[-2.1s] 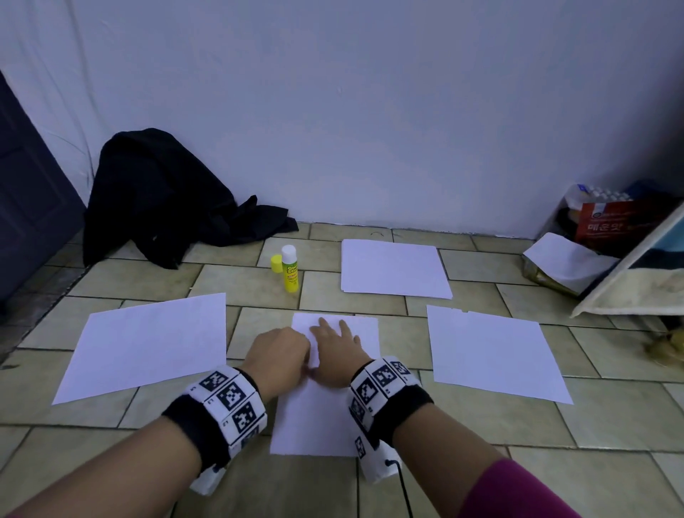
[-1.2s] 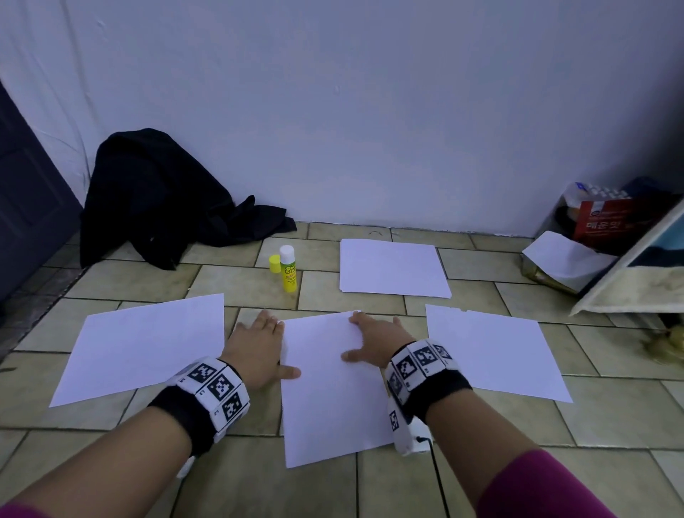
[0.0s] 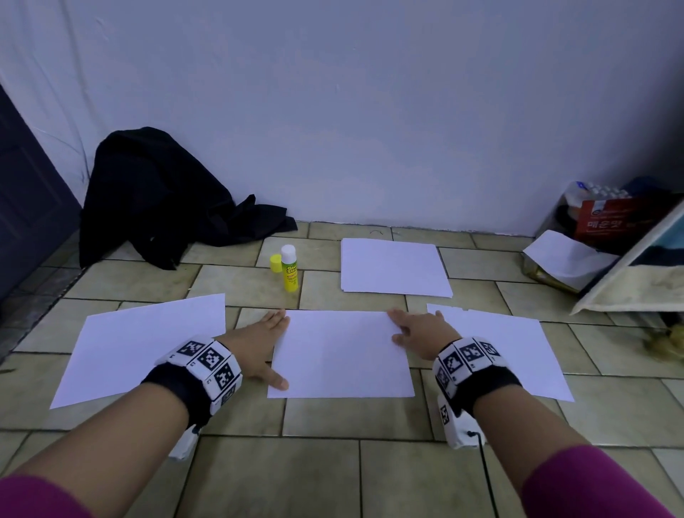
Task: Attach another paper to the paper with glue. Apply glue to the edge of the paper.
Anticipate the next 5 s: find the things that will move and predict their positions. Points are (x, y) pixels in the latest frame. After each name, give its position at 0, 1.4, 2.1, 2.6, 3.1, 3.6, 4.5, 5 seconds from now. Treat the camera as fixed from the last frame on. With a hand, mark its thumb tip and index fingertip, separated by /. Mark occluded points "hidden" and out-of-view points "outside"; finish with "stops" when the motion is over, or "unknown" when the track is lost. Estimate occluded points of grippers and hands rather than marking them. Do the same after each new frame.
white paper sheet: (340, 352) (341, 352) (396, 306) (399, 262) stops
left hand: (287, 387)/(286, 313) (279, 400)/(286, 313) (276, 400)/(287, 313) (283, 389)/(287, 311) (275, 389)/(288, 306) (273, 392)/(288, 308) (279, 365)/(280, 314) (207, 345)/(195, 321)
right hand: (396, 333)/(390, 307) (383, 359)/(390, 319) (449, 316)/(436, 295) (442, 272)/(431, 260) (435, 275)/(423, 265) (424, 280)/(424, 264) (413, 408)/(441, 323) (412, 409)/(440, 322)

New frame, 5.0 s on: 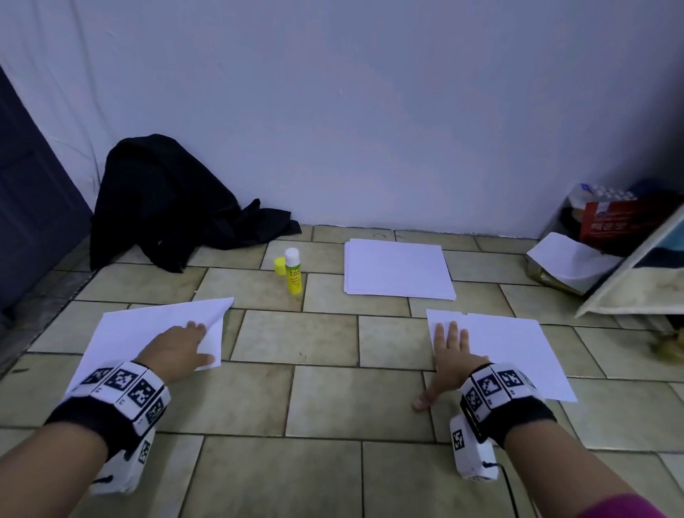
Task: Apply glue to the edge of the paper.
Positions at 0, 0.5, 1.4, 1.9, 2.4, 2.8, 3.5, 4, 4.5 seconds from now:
white paper sheet: (150, 344) (222, 337) (323, 357) (322, 357) (322, 357) (328, 352) (327, 353) (328, 353) (328, 368)
yellow glue stick: (294, 271) (294, 271) (294, 271) (295, 271) (350, 277) (385, 292) (382, 316) (410, 341) (403, 295)
left hand: (212, 346)/(200, 323) (275, 331)/(305, 300) (331, 387)/(341, 335) (332, 389)/(335, 341) (330, 388)/(341, 337) (345, 380)/(344, 329) (345, 380)/(344, 329) (342, 370)/(338, 337) (324, 374)/(321, 341)
right hand: (415, 411)/(443, 325) (415, 410)/(443, 324) (377, 305)/(397, 275) (289, 276)/(298, 259) (332, 274)/(331, 262) (382, 297)/(388, 277) (387, 322)/(383, 305) (407, 346)/(412, 336) (400, 296)/(410, 289)

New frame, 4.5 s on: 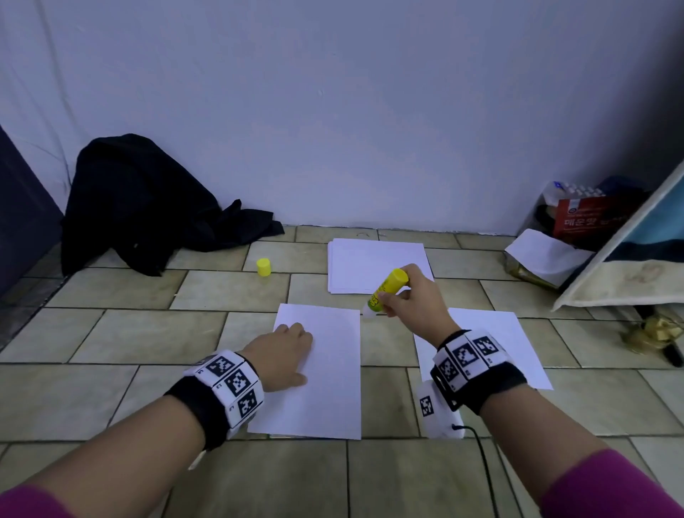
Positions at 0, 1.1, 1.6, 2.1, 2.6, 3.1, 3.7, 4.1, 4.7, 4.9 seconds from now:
white paper sheet: (312, 367) (320, 370) (325, 363) (309, 368) (307, 366) (310, 371) (327, 365) (329, 364) (329, 359) (328, 347)
yellow glue stick: (385, 293) (378, 342) (397, 304) (337, 288) (357, 307) (386, 299) (316, 288) (341, 307) (411, 313) (407, 279)
left hand: (308, 375)/(305, 341) (314, 363)/(299, 337) (304, 365)/(322, 337) (311, 372)/(319, 338) (307, 369)/(321, 337) (305, 368)/(327, 337) (302, 364)/(317, 333) (304, 364)/(318, 332) (288, 355)/(303, 328) (292, 367)/(291, 324)
right hand: (382, 294)/(391, 286) (382, 348)/(374, 330) (392, 309)/(396, 293) (336, 291)/(342, 274) (356, 311)/(355, 294) (380, 304)/(386, 288) (311, 295)/(319, 276) (342, 312)/(341, 294) (409, 319)/(415, 304) (407, 278)/(408, 281)

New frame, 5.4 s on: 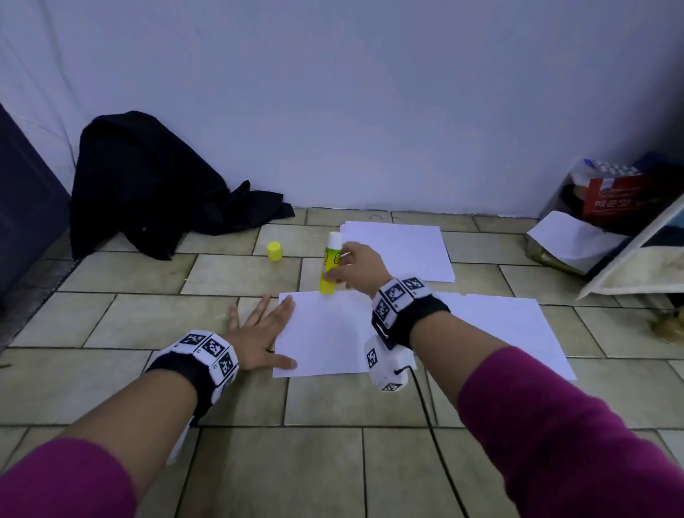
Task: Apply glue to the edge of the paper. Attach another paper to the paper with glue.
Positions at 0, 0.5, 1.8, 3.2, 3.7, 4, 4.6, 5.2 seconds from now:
white paper sheet: (500, 333) (500, 333) (497, 331) (385, 330) (474, 250) (414, 329) (388, 330) (383, 331)
yellow glue stick: (331, 263) (287, 264) stops
left hand: (303, 371)/(294, 302) (296, 365)/(288, 303) (300, 377)/(290, 305) (340, 382)/(315, 310) (326, 381)/(312, 311) stops
right hand: (324, 276)/(332, 262) (290, 271)/(287, 253) (443, 361)/(462, 305) (335, 320)/(347, 305) (454, 273)/(473, 242) (366, 321)/(385, 292) (341, 327)/(353, 298) (338, 333)/(349, 302)

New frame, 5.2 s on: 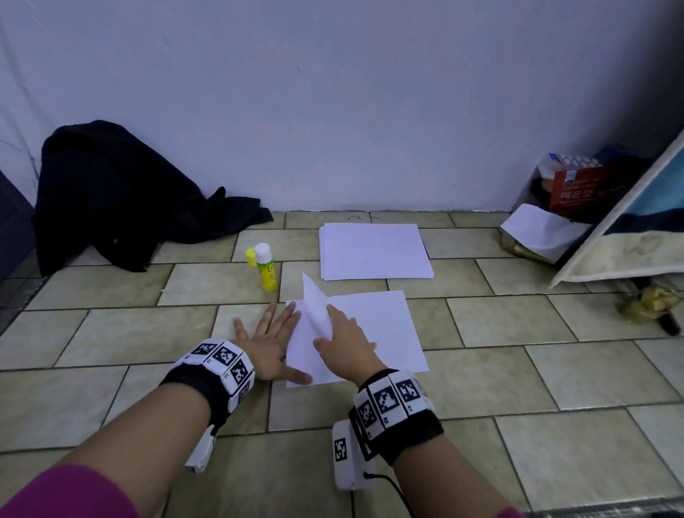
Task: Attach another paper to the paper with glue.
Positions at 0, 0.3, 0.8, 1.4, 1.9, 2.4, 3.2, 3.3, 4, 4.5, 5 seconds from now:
white paper sheet: (363, 330) (361, 330) (361, 331) (356, 334) (354, 337) stops
left hand: (310, 383)/(295, 314) (309, 382)/(294, 313) (311, 383)/(294, 313) (310, 384)/(294, 312) (309, 382)/(292, 312) (308, 381)/(294, 311) (299, 382)/(278, 310) (298, 382)/(278, 310) (298, 383)/(279, 310) (308, 390)/(279, 310) (285, 393)/(281, 312)
right hand: (320, 335)/(330, 303) (319, 337)/(329, 306) (317, 338)/(328, 307) (307, 346)/(315, 320) (302, 349)/(314, 327) (302, 350)/(314, 320) (297, 355)/(306, 325) (296, 356)/(307, 325) (298, 358)/(303, 329) (292, 355)/(302, 331) (326, 356)/(303, 328)

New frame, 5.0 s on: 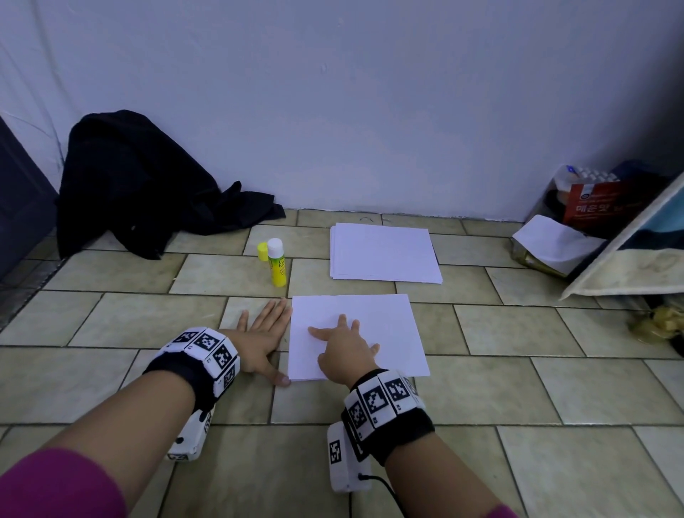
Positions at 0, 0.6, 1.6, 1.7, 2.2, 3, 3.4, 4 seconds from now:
left hand: (289, 388)/(289, 307) (293, 365)/(288, 308) (288, 370)/(289, 308) (288, 370)/(289, 308) (288, 369)/(289, 307) (301, 356)/(296, 305) (303, 366)/(298, 307) (303, 365)/(297, 305)
right hand: (331, 354)/(310, 325) (297, 383)/(310, 325) (289, 380)/(330, 316) (291, 377)/(329, 317) (294, 377)/(330, 322) (324, 357)/(328, 321) (323, 354)/(329, 314) (374, 346)/(387, 295)

